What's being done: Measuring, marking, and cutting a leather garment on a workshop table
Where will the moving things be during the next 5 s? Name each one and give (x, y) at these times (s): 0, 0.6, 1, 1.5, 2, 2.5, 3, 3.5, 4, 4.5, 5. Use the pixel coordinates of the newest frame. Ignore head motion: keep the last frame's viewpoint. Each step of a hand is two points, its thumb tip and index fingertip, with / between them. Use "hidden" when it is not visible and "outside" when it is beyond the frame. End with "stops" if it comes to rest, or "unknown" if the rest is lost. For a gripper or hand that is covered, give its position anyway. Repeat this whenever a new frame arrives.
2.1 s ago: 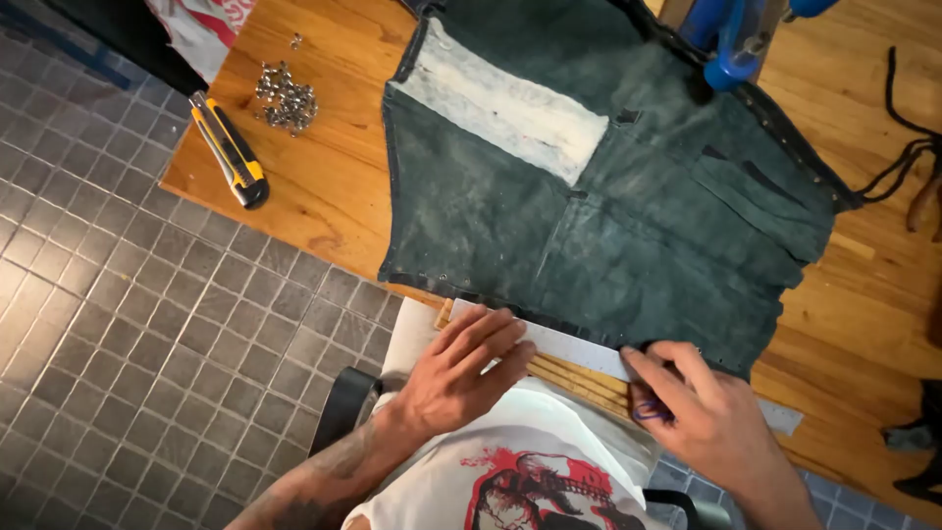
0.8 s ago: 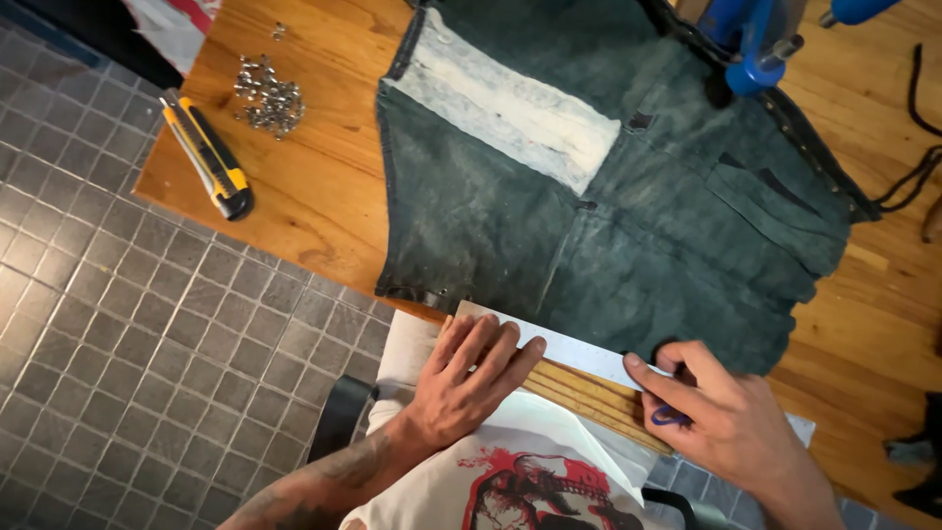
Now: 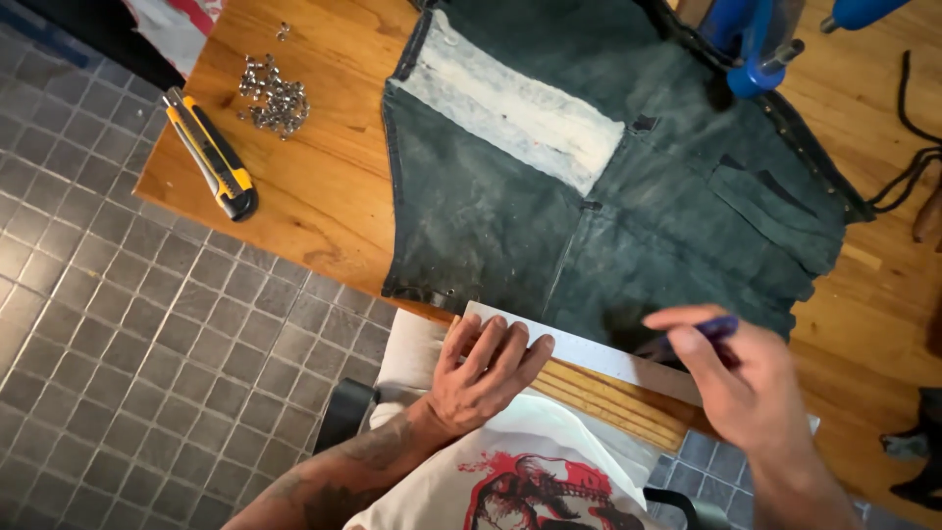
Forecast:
metal ruler: (636, 370) (570, 347) (564, 346) (556, 339) (551, 336) (544, 333) (578, 354) (627, 361) stops
blue-handled thread snips: (684, 337) (574, 310) (560, 306) (558, 305) (562, 306) (562, 313) (560, 296) (724, 399) (716, 418) (714, 421) (698, 377)
left hand: (538, 342)/(543, 338) (534, 335)/(540, 330) (536, 343)/(541, 333) (546, 342)/(546, 337) (540, 346)/(548, 333) (530, 348)/(543, 330) (535, 354)/(545, 336) (543, 348)/(557, 339) (543, 339)/(557, 338) (539, 345)/(556, 338) (540, 344)/(566, 335)
right hand: (681, 335)/(650, 329) (567, 328)/(554, 292) (565, 320)/(557, 285) (560, 319)/(554, 285) (561, 319)/(554, 283) (558, 328)/(555, 295) (549, 298)/(537, 276) (693, 410)/(707, 386) (721, 396)/(711, 373) (710, 397)/(705, 375) (704, 397)/(691, 345)

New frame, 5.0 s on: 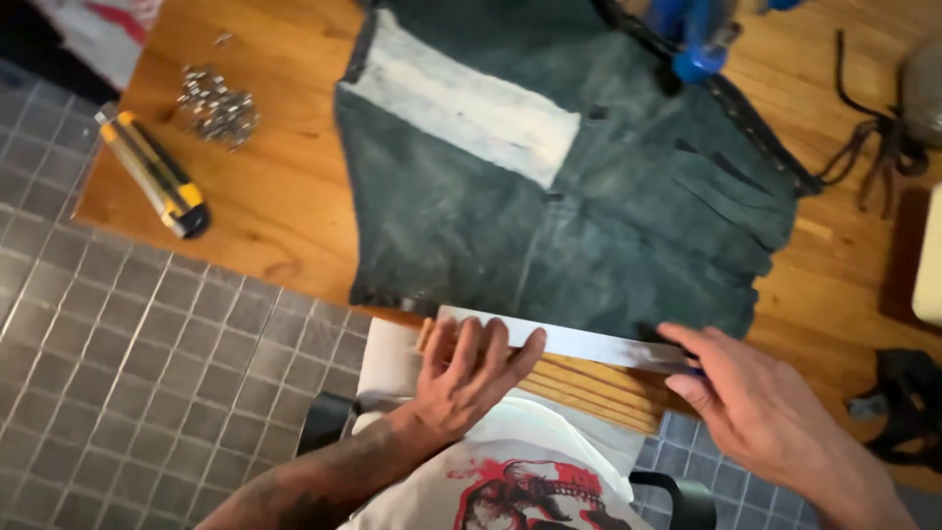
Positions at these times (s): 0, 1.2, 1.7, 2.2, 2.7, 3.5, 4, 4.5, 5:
metal ruler: (603, 349) (467, 317) (469, 316) (462, 313) (570, 369) (570, 366) (592, 365) (605, 372) (594, 359)
blue-handled thread snips: (670, 361) (488, 307) hidden hidden hidden (511, 303) (514, 293) (519, 281) (524, 267)
left hand: (513, 342)/(537, 331) (507, 362)/(516, 339) (504, 373)/(519, 356) (505, 373)/(523, 354) (483, 373)/(511, 341) (483, 371)/(517, 343) (498, 367)/(533, 349) (496, 363)/(525, 349) (498, 353)/(531, 335)
right hand: (677, 379)/(662, 330) (503, 316)/(495, 296) (522, 329)/(513, 321) (511, 331)/(509, 312) (506, 324)/(525, 320) (554, 289)/(553, 298) (482, 323)/(491, 310) (478, 338)/(490, 330) (507, 276)/(514, 280)

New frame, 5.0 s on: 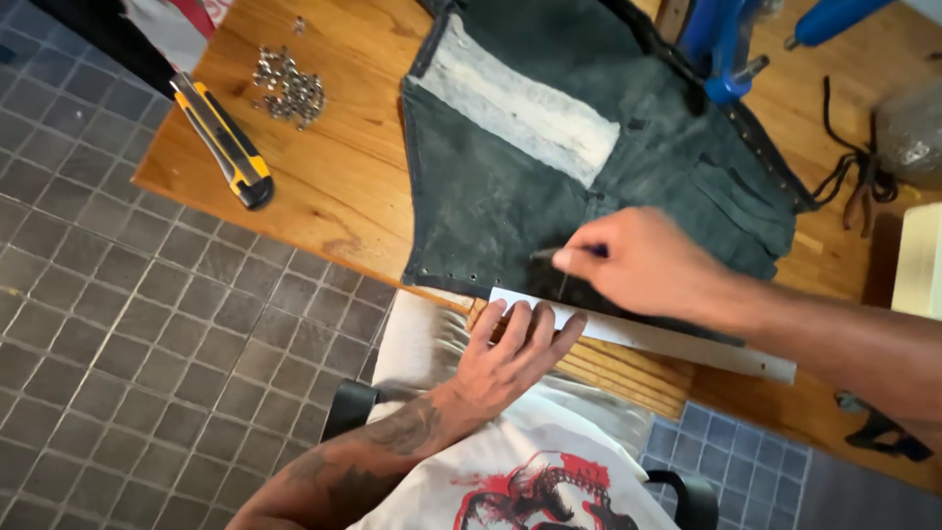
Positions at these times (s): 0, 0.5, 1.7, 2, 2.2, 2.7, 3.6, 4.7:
black leather garment with green lining: (603, 177) (603, 177) (608, 186) (636, 164) (642, 140) (615, 178) (613, 158) (633, 218)
metal ruler: (642, 336) (609, 326) (812, 284) (870, 377) stops
blue-handled thread snips: (574, 253) (612, 292) (825, 300) (782, 311) (793, 272) (788, 200) (618, 306) (746, 360)
left hand: (548, 332)/(579, 316) (549, 324)/(582, 316) (536, 234)/(521, 252) (602, 194)/(574, 207) (646, 156)/(613, 169) (688, 225)/(663, 244) unknown
right hand: (559, 260)/(562, 266) (606, 312)/(604, 282) (822, 296)/(827, 314) (711, 345)/(732, 273) (746, 274)/(749, 280) (793, 205)/(782, 201) (607, 263)/(616, 272) (752, 341)/(737, 307)

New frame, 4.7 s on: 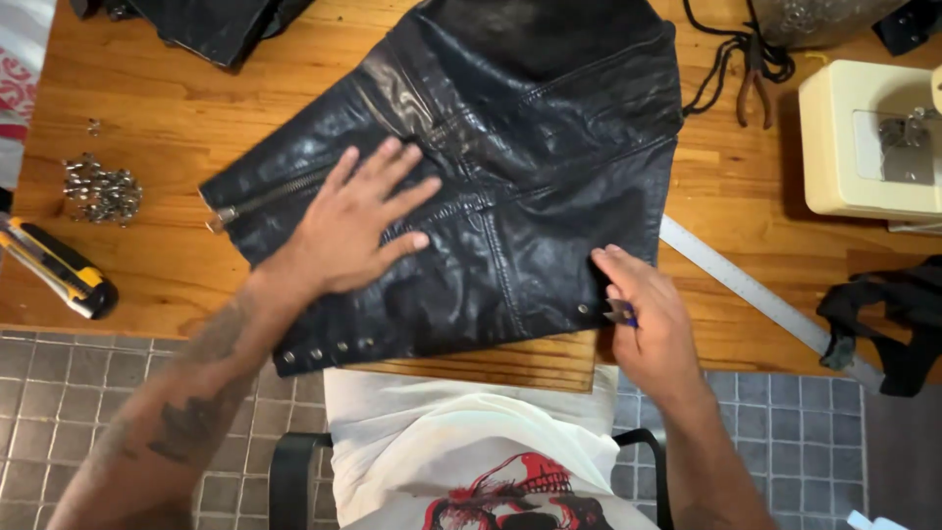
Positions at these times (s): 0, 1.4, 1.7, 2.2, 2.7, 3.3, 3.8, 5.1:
metal ruler: (768, 303) (768, 303) (768, 303) (768, 303) (768, 303) (733, 284) (755, 312) (507, 333)
blue-handled thread snips: (618, 312) (626, 396) (595, 414) (595, 383) (666, 350) (739, 318) (758, 371) (567, 383)
striped wooden board: (493, 365) (493, 365) (423, 356) (442, 353) stops
left hand: (427, 241)/(434, 179) (276, 183)/(250, 170) (373, 321)/(364, 276) (371, 337)/(344, 239) (193, 309)/(208, 279) (562, 399)/(559, 324) (550, 405)/(548, 317) (462, 365)/(431, 325)
right hand: (618, 291)/(598, 258) (614, 373)/(604, 342) (614, 392)/(558, 366) (573, 377)/(589, 326) (704, 308)/(692, 298) (731, 309)/(742, 284) (760, 382)/(758, 321) (551, 343)/(542, 326)

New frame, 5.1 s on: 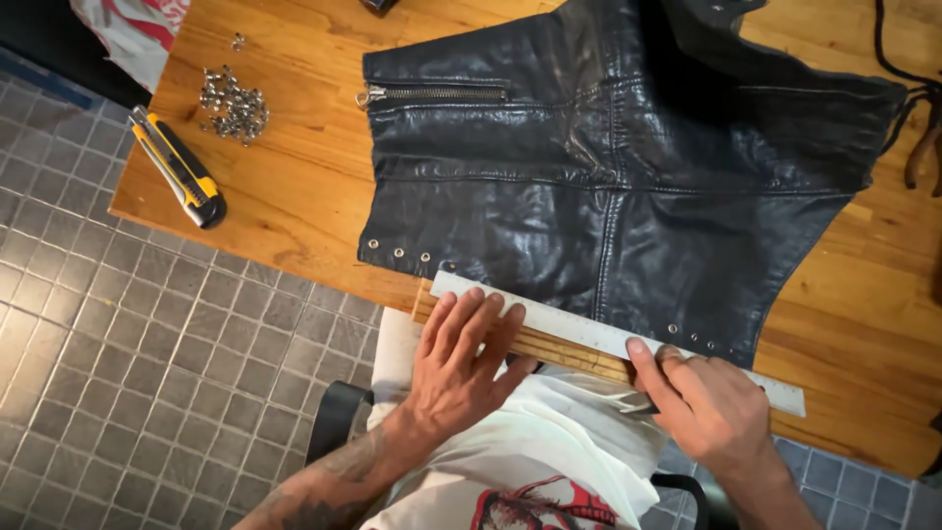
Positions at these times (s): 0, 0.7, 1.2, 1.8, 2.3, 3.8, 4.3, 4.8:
blue-handled thread snips: (648, 408) (683, 420) (698, 413) stops
left hand: (536, 359)/(518, 311) (544, 352)/(544, 315) (537, 337)/(545, 317) (516, 325)/(544, 313) (517, 325)/(545, 313) (506, 323)/(542, 308) (511, 327)/(543, 308) (522, 332)/(548, 309)
right hand: (638, 362)/(634, 343) (686, 425)/(667, 365) (732, 387)/(689, 360) (730, 380)/(690, 357) (717, 377)/(690, 362) (697, 368)/(681, 362) (703, 366)/(685, 362) (729, 388)/(689, 362)

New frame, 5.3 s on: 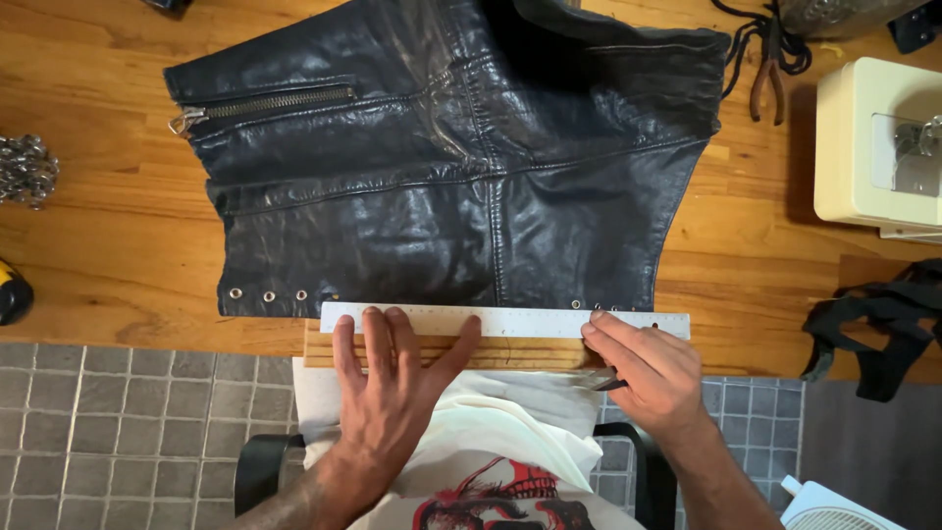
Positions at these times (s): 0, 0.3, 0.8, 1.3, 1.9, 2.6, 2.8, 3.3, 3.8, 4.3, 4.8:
left hand: (407, 337)/(470, 313) (418, 340)/(472, 315) (403, 353)/(463, 318) (413, 354)/(463, 315) (445, 345)/(465, 316) (450, 337)/(528, 310) (449, 336)/(527, 313) (454, 337)/(515, 310) (462, 347)/(504, 312) (471, 339)/(505, 316) (462, 330)/(501, 315)
right hand: (627, 343)/(589, 331) (631, 346)/(589, 331) (595, 341)/(582, 334) (616, 344)/(585, 335) (635, 356)/(588, 331) (637, 350)/(592, 332) (625, 340)/(592, 328) (625, 343)/(583, 327) (630, 351)/(580, 327) stops

